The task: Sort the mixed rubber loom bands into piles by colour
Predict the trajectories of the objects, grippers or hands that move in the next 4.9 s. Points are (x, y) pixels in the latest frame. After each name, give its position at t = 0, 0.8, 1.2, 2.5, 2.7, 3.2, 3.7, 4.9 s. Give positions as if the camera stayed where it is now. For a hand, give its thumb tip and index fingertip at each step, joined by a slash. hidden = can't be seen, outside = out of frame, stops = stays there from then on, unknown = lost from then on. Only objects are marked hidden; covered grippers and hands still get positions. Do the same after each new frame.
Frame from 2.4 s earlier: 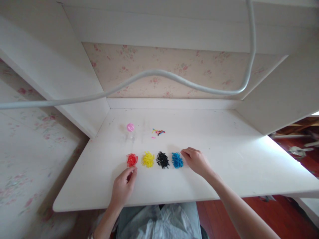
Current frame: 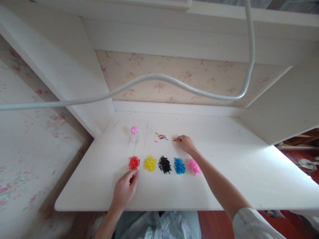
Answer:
black loom band: hidden (174, 141) (174, 141) (172, 146) (166, 155) hidden hidden hidden
left hand: (138, 174)/(139, 173) (139, 180)/(140, 179) (138, 180)/(141, 179) (169, 146)/(169, 148) (163, 154)/(163, 156) (157, 154)/(156, 159) (129, 177)/(130, 175) (132, 176)/(133, 175)
right hand: (178, 140)/(176, 140) (142, 158)/(142, 162) (143, 157)/(142, 160) (200, 183)/(197, 181) (201, 183)/(198, 180) (202, 179)/(199, 177) (172, 144)/(171, 142) (186, 162)/(184, 166)

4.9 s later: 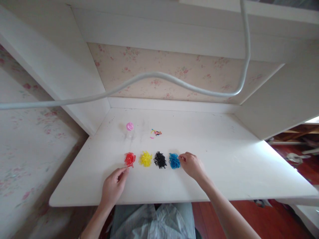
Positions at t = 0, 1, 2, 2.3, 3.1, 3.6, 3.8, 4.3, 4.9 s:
pink loom band: (152, 138) (153, 138) (177, 152) (186, 157) hidden hidden hidden hidden hidden
red loom band: hidden hidden hidden hidden hidden hidden (161, 132) (162, 132) (130, 156)
left hand: (127, 171)/(129, 170) (153, 141)/(154, 139) (163, 143)/(161, 144) (182, 157)/(181, 159) (166, 155)/(167, 156) (121, 171)/(120, 171) (123, 171)/(123, 171) (123, 172)/(124, 171) (123, 174)/(125, 172)
right hand: (181, 157)/(179, 161) (200, 168)/(195, 168) (198, 167)/(195, 167) (199, 167)/(195, 167) (198, 166)/(195, 165) (168, 139)/(166, 138) (163, 134)/(161, 134) (165, 133)/(163, 135) (133, 156)/(133, 160)

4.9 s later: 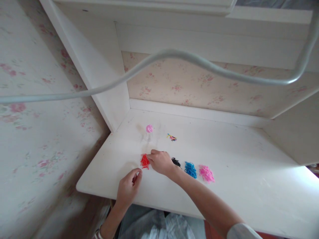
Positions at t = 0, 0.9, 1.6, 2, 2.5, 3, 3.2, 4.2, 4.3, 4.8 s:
black loom band: (173, 139) (173, 139) hidden hidden (175, 161) hidden hidden hidden hidden hidden
red loom band: hidden hidden hidden hidden hidden (177, 139) (177, 139) (177, 138) (177, 138) (147, 156)
left hand: (140, 174)/(141, 172) (174, 146)/(174, 144) (173, 140)/(172, 139) (175, 139)/(174, 139) (176, 160)/(175, 162) (165, 159)/(164, 160) (142, 168)/(138, 177) (137, 171)/(132, 181) stops
right hand: (151, 158)/(150, 162) (205, 190)/(200, 187) (203, 189)/(198, 185) (203, 189)/(197, 186) (202, 189)/(197, 186) (205, 181)/(200, 179) (190, 155)/(187, 155) (179, 139)/(178, 141) (180, 139)/(178, 142) (150, 156)/(150, 160)

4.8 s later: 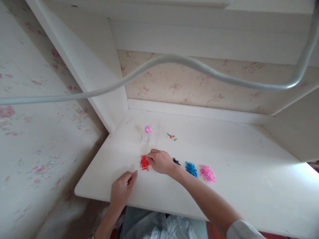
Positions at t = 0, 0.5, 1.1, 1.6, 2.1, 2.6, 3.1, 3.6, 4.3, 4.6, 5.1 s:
blue loom band: (175, 139) (175, 139) (175, 139) (178, 140) (190, 162) hidden hidden hidden hidden hidden hidden
left hand: (136, 174)/(132, 183) (135, 173)/(131, 183) (174, 148)/(173, 148) (178, 140)/(178, 141) (191, 161)/(189, 163) (186, 155)/(185, 159) (149, 180)/(141, 193) (145, 181)/(137, 193) (147, 180)/(139, 193) stops
right hand: (150, 157)/(149, 162) (160, 155)/(158, 159) (210, 187)/(206, 184) (209, 186)/(204, 184) (209, 187)/(203, 184) (211, 186)/(205, 183) (185, 149)/(182, 148) (171, 135)/(169, 135) (171, 136)/(169, 136) (172, 135)/(170, 134) (175, 132)/(174, 132)

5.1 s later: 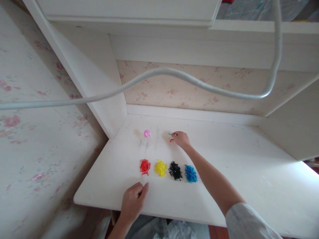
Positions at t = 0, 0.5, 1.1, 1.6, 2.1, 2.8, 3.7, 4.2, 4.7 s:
blue loom band: (170, 134) (198, 168) hidden hidden hidden hidden hidden hidden hidden
left hand: (147, 186)/(141, 199) (149, 187)/(143, 199) (152, 186)/(146, 200) (174, 149)/(173, 150) (174, 142)/(171, 142) (171, 140)/(170, 142) (142, 170)/(143, 168) (134, 175)/(135, 175) (135, 173)/(137, 173)
right hand: (173, 135)/(172, 136) (202, 171)/(199, 171) (199, 176)/(197, 176) (206, 188)/(202, 190) (206, 188)/(202, 190) (205, 189)/(202, 191) (200, 188)/(198, 191) (173, 146)/(173, 147) (173, 141)/(172, 144)

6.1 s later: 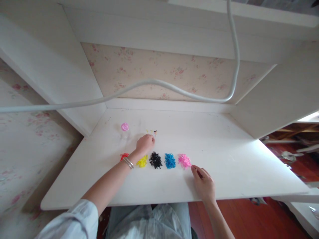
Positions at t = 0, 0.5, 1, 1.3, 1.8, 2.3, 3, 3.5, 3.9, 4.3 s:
pink loom band: (155, 133) (153, 133) (150, 132) (150, 132) (154, 132) (188, 159) hidden hidden hidden hidden
yellow loom band: hidden hidden hidden hidden hidden (148, 137) (148, 137) (147, 138) (140, 155) hidden
left hand: (153, 139)/(154, 142) (156, 133)/(155, 134) (150, 132)/(150, 134) (149, 131)/(149, 133) (156, 132)/(156, 134) (187, 161)/(186, 163) (127, 178)/(129, 179) (119, 177)/(121, 178) (120, 177)/(122, 177) (129, 168)/(130, 168)
right hand: (194, 168)/(191, 167) (193, 166)/(190, 166) (193, 166)/(190, 166) (193, 167)/(190, 167) (193, 167)/(190, 167) (194, 168)/(190, 167) (166, 150)/(163, 151) (149, 138)/(148, 141) (144, 154)/(143, 157) (149, 157)/(147, 161)

